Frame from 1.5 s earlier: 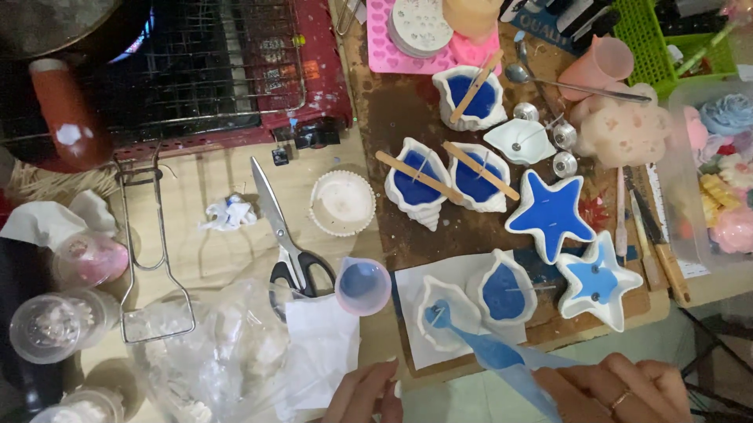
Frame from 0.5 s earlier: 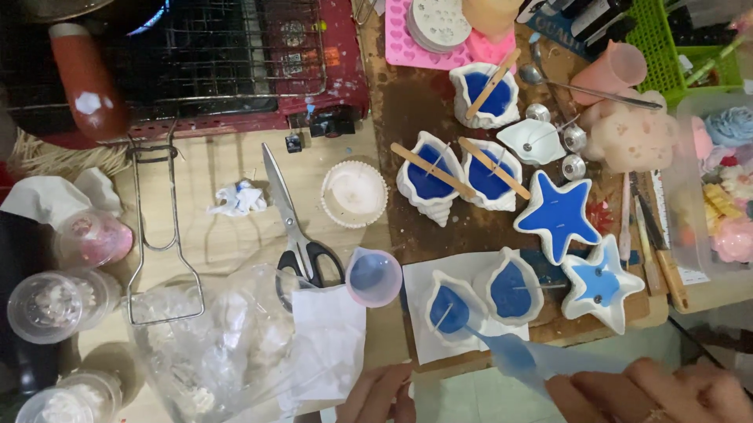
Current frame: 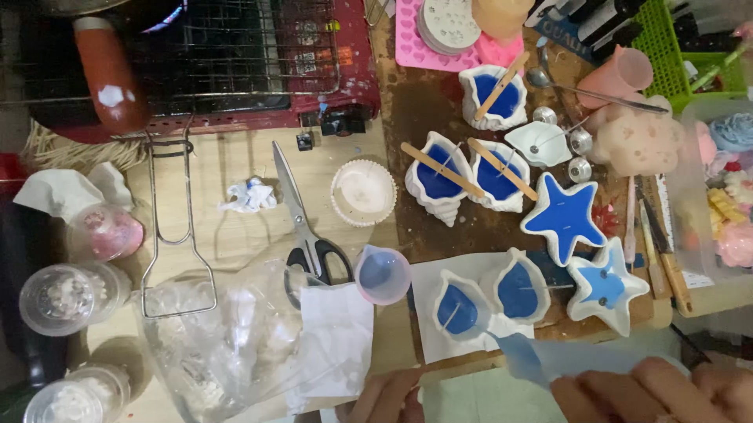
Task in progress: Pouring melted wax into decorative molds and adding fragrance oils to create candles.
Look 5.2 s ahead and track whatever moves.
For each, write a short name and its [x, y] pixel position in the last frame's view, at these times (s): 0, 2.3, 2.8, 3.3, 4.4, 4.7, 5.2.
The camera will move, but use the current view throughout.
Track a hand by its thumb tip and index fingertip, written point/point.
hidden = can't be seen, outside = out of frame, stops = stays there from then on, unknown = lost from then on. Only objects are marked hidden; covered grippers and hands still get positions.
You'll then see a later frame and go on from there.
translucent plastic pouring jug: [579, 364] [472, 270] [361, 183] [343, 177] [358, 171] stops
black heat gun with red nozzle: [26, 270] [26, 270] [26, 270] [26, 270] outside outside hidden
right hand: [598, 399]/[572, 387] [509, 299]/[520, 279] [382, 196]/[394, 199] [359, 207]/[382, 195] [470, 262]/[472, 251] [431, 228]/[433, 213] [431, 235]/[431, 214]

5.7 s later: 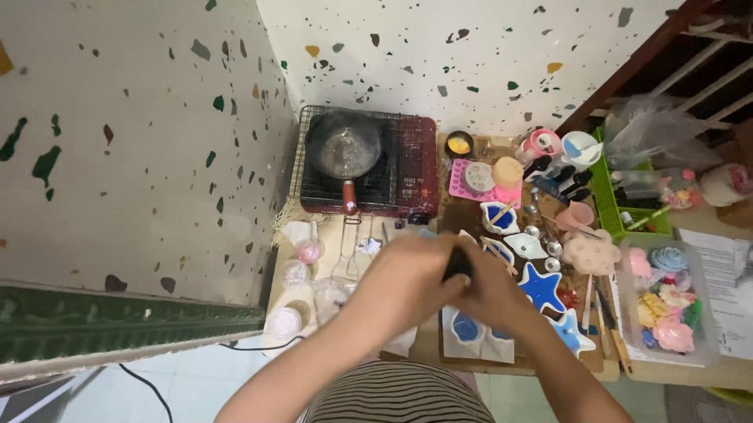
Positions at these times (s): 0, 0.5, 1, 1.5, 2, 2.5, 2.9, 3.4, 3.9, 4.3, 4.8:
black heat gun with red nozzle: [456, 263] [465, 224] [458, 221] [457, 219] [455, 220] [454, 220] [453, 220] [448, 219] [439, 221] [442, 217] [444, 219]
left hand: [457, 288]/[448, 257] [463, 221]/[464, 209] [455, 212]/[466, 196] [449, 213]/[460, 195] [447, 214]/[454, 200] [445, 212]/[453, 199] [443, 212]/[452, 199] [433, 218]/[442, 199] [427, 219]/[439, 195] [423, 218]/[445, 186] [427, 219]/[445, 187]
right hand: [441, 295]/[444, 238] [444, 238]/[455, 212] [433, 231]/[444, 207] [429, 231]/[441, 204] [428, 231]/[439, 206] [428, 233]/[439, 206] [428, 233]/[440, 203] [432, 238]/[436, 203] [419, 238]/[429, 209] [419, 232]/[435, 202] [424, 234]/[437, 201]

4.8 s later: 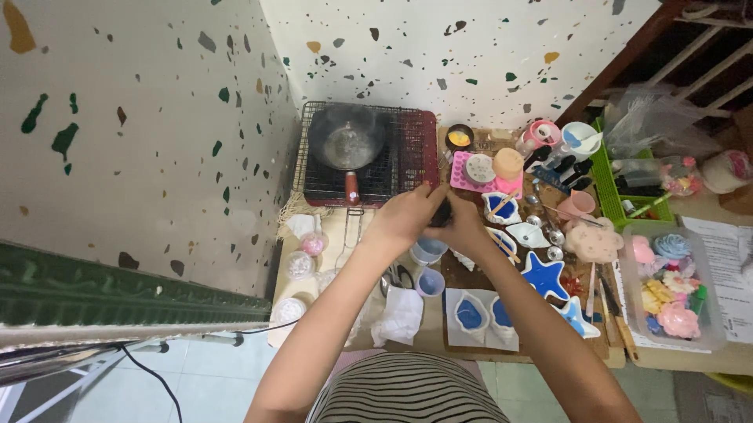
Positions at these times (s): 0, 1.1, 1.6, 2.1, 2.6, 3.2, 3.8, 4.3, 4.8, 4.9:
left hand: [424, 215]/[441, 183] [424, 209]/[441, 183] [426, 207]/[440, 189] [426, 211]/[442, 190] [430, 210]/[445, 192] [437, 209]/[445, 198] [442, 211]/[449, 204] [434, 216]/[445, 212] [439, 220]/[445, 220] [441, 221]/[446, 221]

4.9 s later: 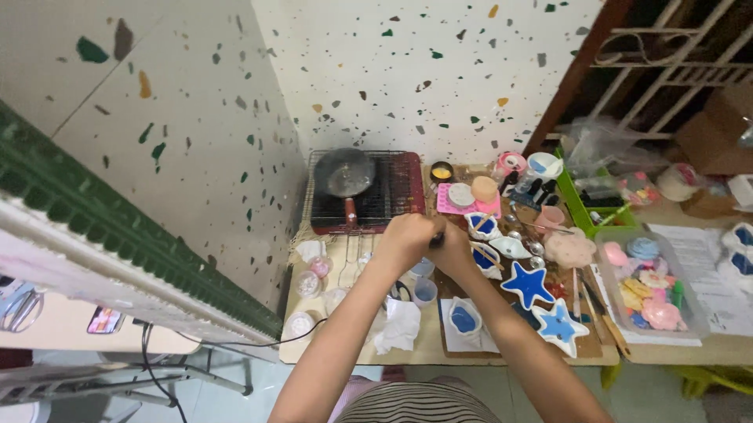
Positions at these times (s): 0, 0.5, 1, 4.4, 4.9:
black heat gun with red nozzle: [437, 240] [436, 238] [439, 236] [453, 278] [459, 293]
right hand: [417, 242]/[428, 224] [420, 245]/[433, 224] [422, 245]/[434, 225] [450, 299]/[457, 274] [463, 316]/[466, 290]

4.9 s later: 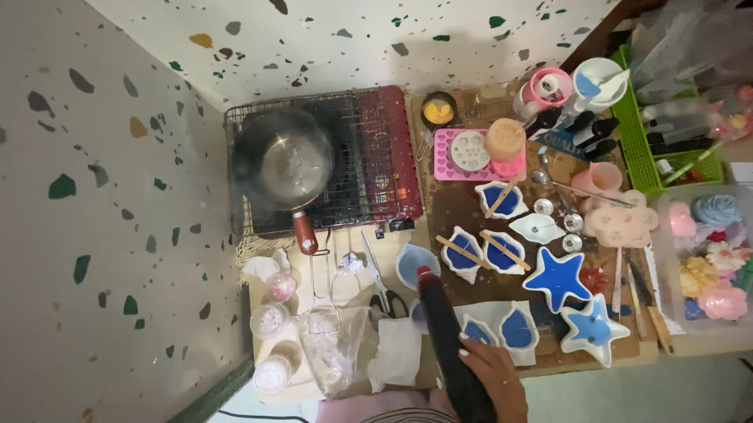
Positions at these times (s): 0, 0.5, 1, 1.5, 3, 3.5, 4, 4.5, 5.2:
black heat gun with red nozzle: [452, 347] [458, 328] [429, 263] [429, 261] [436, 250] [432, 252] [425, 257] [425, 247] [432, 246]
right hand: [457, 378]/[462, 350] [450, 357]/[473, 308] [420, 286]/[430, 242] [419, 287]/[430, 240] [422, 273]/[437, 228] [422, 277]/[429, 233] [407, 281]/[421, 241] [410, 267]/[426, 232] [418, 268]/[432, 227]

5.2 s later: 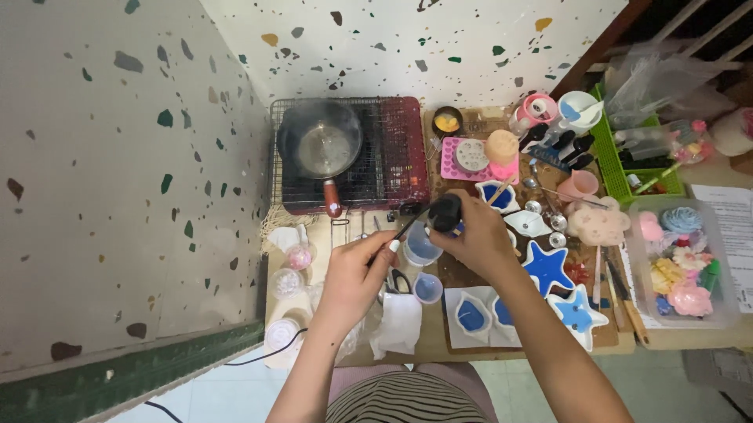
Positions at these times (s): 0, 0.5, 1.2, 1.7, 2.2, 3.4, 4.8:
black heat gun with red nozzle: [445, 214] [441, 220] [446, 230] [455, 251] [446, 229] [450, 224] [262, 280]
left hand: [390, 248]/[398, 236] [400, 243]/[404, 218] [405, 260]/[415, 236] [397, 288]/[403, 265] [387, 264]/[396, 242] [392, 264]/[400, 241] [283, 305]/[251, 300]
right hand: [432, 233]/[446, 198] [428, 239]/[443, 202] [435, 246]/[451, 208] [444, 262]/[466, 227] [431, 242]/[451, 211] [432, 238]/[450, 208] [434, 257]/[440, 252]

